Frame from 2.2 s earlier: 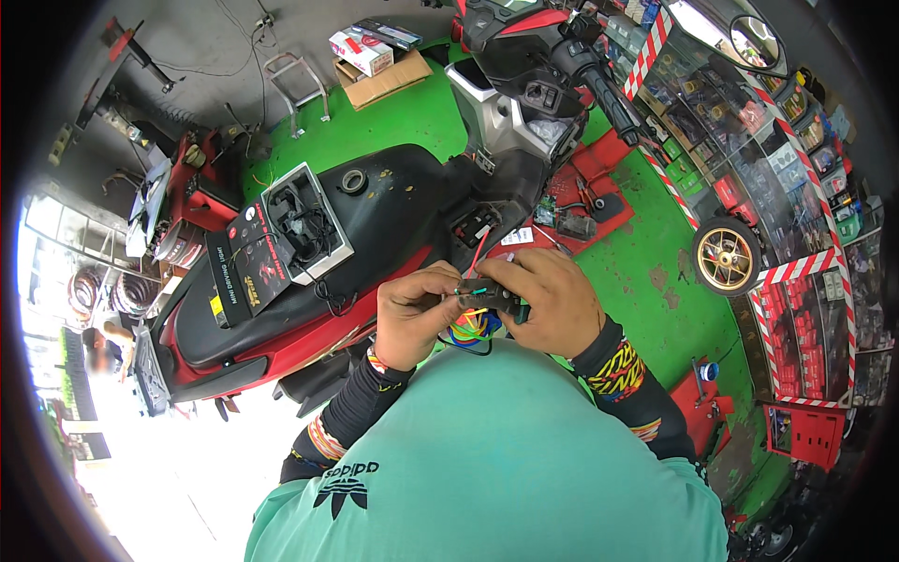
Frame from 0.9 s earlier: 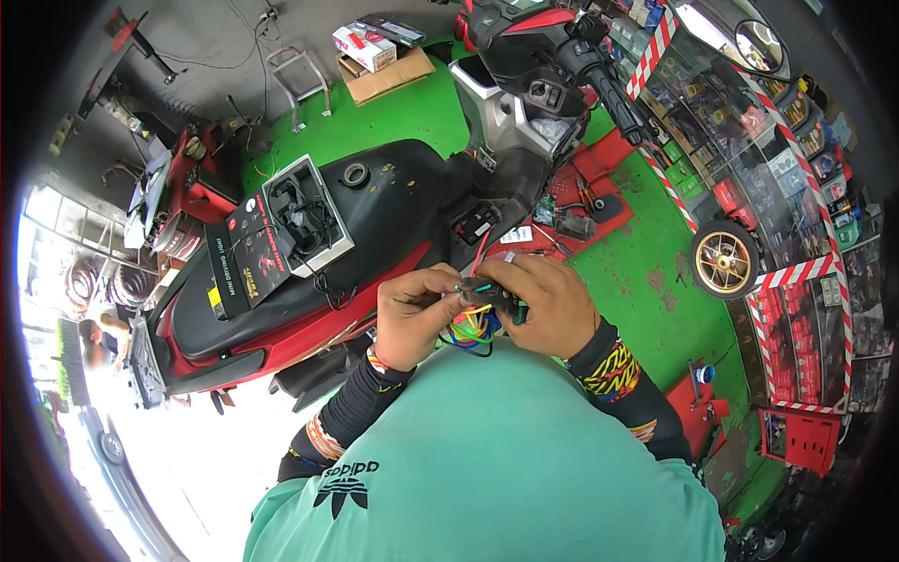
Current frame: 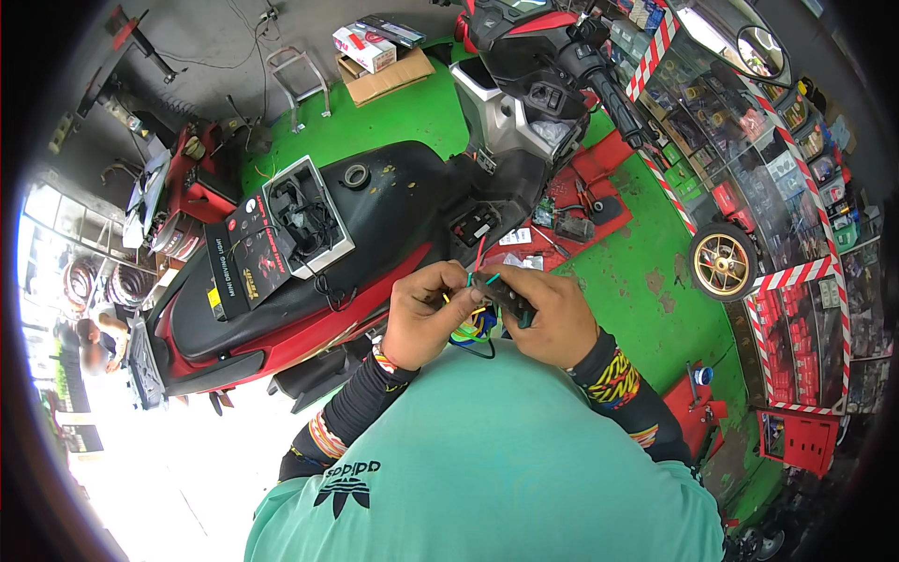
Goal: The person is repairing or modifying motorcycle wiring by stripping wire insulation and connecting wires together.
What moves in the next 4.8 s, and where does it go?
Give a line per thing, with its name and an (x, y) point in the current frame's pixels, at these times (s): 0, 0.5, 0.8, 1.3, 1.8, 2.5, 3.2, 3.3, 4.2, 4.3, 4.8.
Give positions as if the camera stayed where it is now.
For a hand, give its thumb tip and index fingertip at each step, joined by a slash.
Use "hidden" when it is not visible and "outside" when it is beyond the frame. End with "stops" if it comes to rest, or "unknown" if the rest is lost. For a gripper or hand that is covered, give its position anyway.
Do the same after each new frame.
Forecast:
multicolored wire harness with relay sockets: (473, 319) (486, 311) (495, 307) (461, 293) (467, 294) (467, 299) (466, 305) (465, 307) (474, 321) stops
teal-handled wire stripper: (507, 298) (526, 285) (541, 288) (594, 262) (560, 275) (492, 275) (492, 277) (492, 279) (499, 288) stops
left hand: (477, 293)/(467, 298) (497, 279)/(487, 286) (503, 279)/(494, 286) (458, 252)/(457, 264) (466, 256)/(461, 258) (458, 269)/(454, 262) (459, 275)/(456, 269) (460, 276)/(455, 269) (469, 293)/(468, 285) stops
right hand: (510, 310)/(494, 269) (532, 298)/(528, 253) (546, 294)/(547, 250) (570, 269)/(597, 222) (537, 299)/(536, 252) (504, 296)/(489, 247) (505, 297)/(486, 247) (506, 298)/(486, 248) (510, 306)/(489, 253) (508, 307)/(486, 255) (506, 308)/(485, 259)

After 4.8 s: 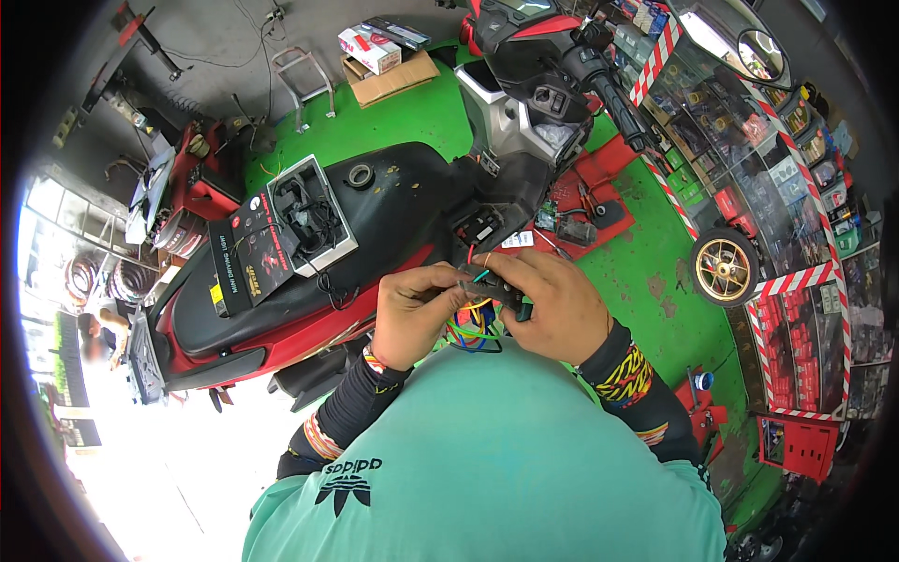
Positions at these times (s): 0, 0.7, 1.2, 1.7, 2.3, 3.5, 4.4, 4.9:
multicolored wire harness with relay sockets: (473, 322) (472, 322) (471, 324) (468, 326) (484, 318) (406, 275) (391, 308) (444, 285)
teal-handled wire stripper: (500, 291) (498, 291) (499, 290) (498, 288) (526, 281) (512, 233) (411, 228) (469, 232)
left hand: (466, 293)/(471, 284) (465, 289)/(471, 282) (465, 289)/(473, 284) (466, 288)/(470, 287) (493, 275)/(489, 281) (371, 261)/(375, 264) (370, 297)/(375, 293) (428, 273)/(428, 271)
right hand: (507, 308)/(487, 259) (507, 303)/(488, 258) (508, 305)/(486, 258) (507, 301)/(485, 255) (521, 298)/(518, 246) (495, 243)/(510, 187) (394, 256)/(400, 238) (449, 261)/(438, 240)

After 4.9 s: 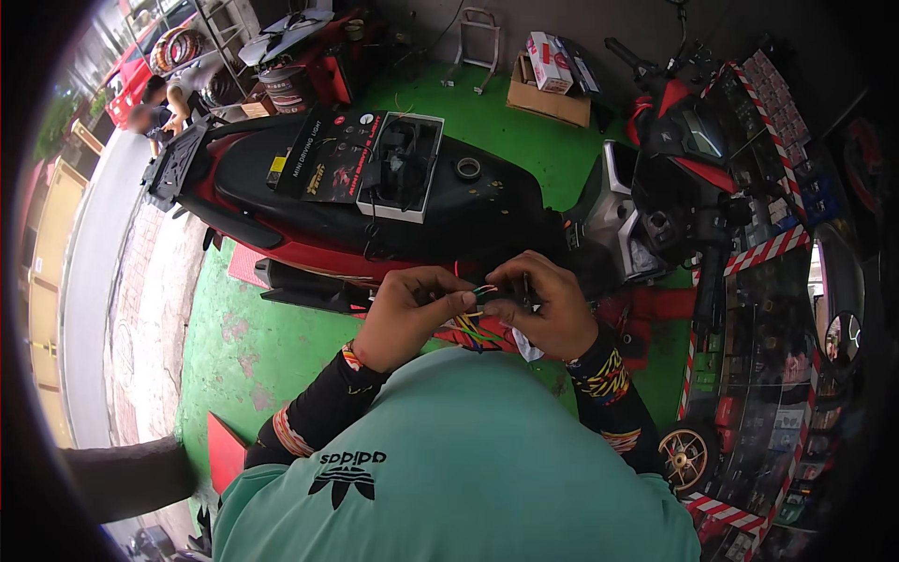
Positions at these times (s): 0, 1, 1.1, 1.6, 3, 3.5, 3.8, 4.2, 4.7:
multicolored wire harness with relay sockets: (472, 319) (471, 332) (463, 336) (447, 337) (429, 300) (355, 324) (333, 324) (358, 315) (450, 311)
teal-handled wire stripper: (525, 295) (530, 321) (523, 334) (500, 350) (496, 342) (496, 154) (506, 148) (537, 362) (546, 366)
left hand: (467, 300)/(467, 297) (486, 310)/(484, 309) (484, 312)/(482, 312) (464, 316)/(462, 322) (427, 318)/(432, 307) (353, 311)/(351, 304) (327, 309)/(324, 302) (353, 299)/(352, 292) (437, 296)/(436, 290)
right hand: (491, 304)/(496, 281) (506, 313)/(512, 299) (503, 322)/(507, 306) (480, 324)/(489, 319) (448, 303)/(458, 290) (477, 159)/(494, 149) (490, 157)/(515, 144) (556, 335)/(542, 342) (550, 348)/(544, 347)

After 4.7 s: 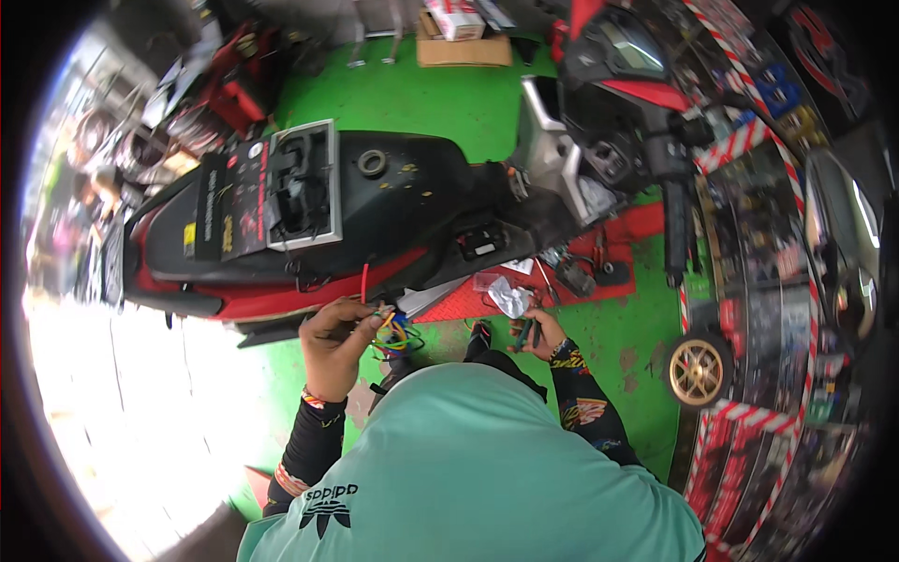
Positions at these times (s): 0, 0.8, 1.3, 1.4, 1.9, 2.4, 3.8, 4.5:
multicolored wire harness with relay sockets: (393, 332) (305, 391) (248, 365) (245, 368) (245, 362) (257, 352) (252, 353) (253, 341)
teal-handled wire stripper: (528, 332) (293, 208) (254, 227) (249, 210) stops
left hand: (376, 320)/(373, 314) (291, 386)/(288, 379) (236, 350)/(240, 346) (231, 345)/(237, 337) (247, 348)/(246, 334) (256, 338)/(243, 332) (252, 338)/(244, 328) (248, 315)/(248, 308)
right hand: (528, 313)/(521, 313) (290, 237)/(260, 196) (234, 273)/(209, 249) (239, 322)/(203, 304) (265, 339)/(245, 326) (266, 318)/(268, 306) (264, 329)/(265, 313) (264, 360)/(256, 310)

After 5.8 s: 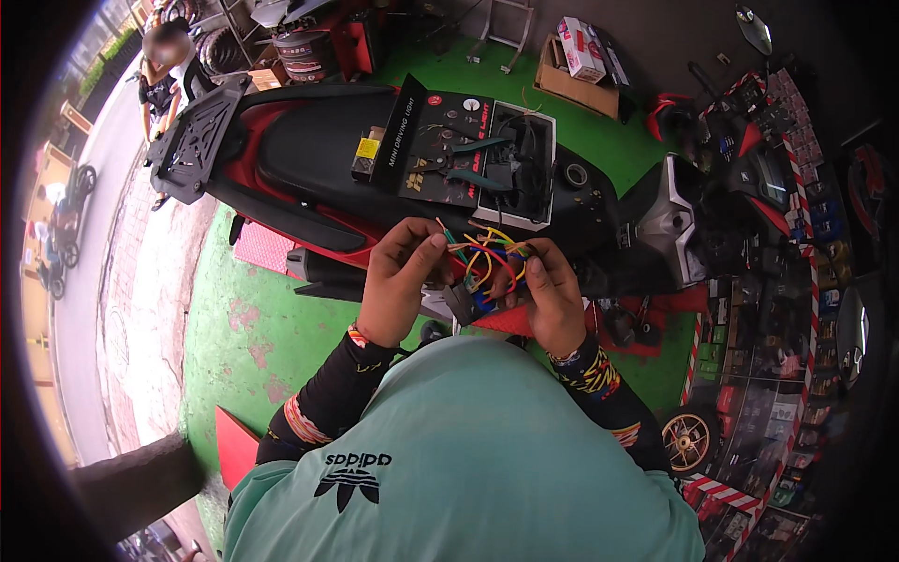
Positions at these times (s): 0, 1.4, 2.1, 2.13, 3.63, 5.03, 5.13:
multicolored wire harness with relay sockets: (480, 267) (478, 270) (479, 277) (478, 277) (485, 283) (446, 278) (448, 279)
left hand: (439, 238)/(443, 241) (477, 312)/(472, 299) (453, 292)/(461, 285) (451, 292)/(460, 286) (443, 300)/(435, 284) (429, 266)/(415, 232) (429, 266)/(419, 236)
right hand: (534, 258)/(512, 253) (507, 276)/(498, 261) (540, 278)/(525, 271) (540, 280)/(525, 272) (541, 302)/(535, 274) (499, 304)/(498, 298) (489, 300)/(491, 294)

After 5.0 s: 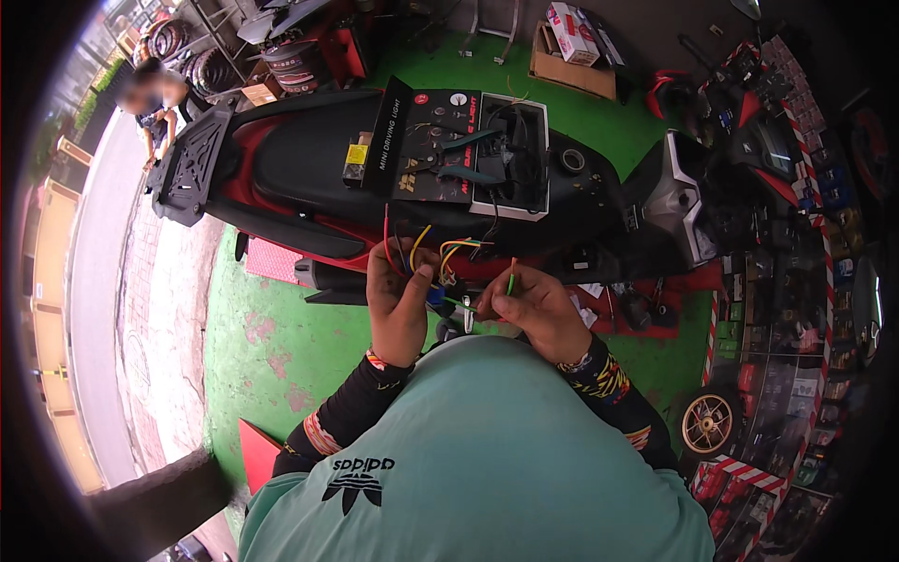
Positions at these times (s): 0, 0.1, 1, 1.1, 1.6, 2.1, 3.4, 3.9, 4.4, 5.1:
multicolored wire harness with relay sockets: (442, 277) (445, 277) (456, 270) (457, 267) (444, 277) (479, 256) (486, 232) (486, 237) (491, 246) (496, 251)
left hand: (425, 266)/(409, 233) (426, 266)/(413, 237) (464, 275)/(438, 237) (465, 274)/(436, 234) (423, 253)/(401, 226) (461, 279)/(415, 223) (467, 252)/(479, 254) (469, 246)/(490, 237) (481, 267)/(498, 262) (487, 261)/(494, 247)
right hand: (497, 299)/(497, 293) (488, 296)/(490, 289) (471, 277)/(474, 260) (474, 275)/(477, 260) (484, 292)/(485, 280) (499, 271)/(501, 254) (491, 248)/(508, 203) (501, 232)/(502, 228) (508, 237)/(514, 211) (502, 248)/(501, 225)

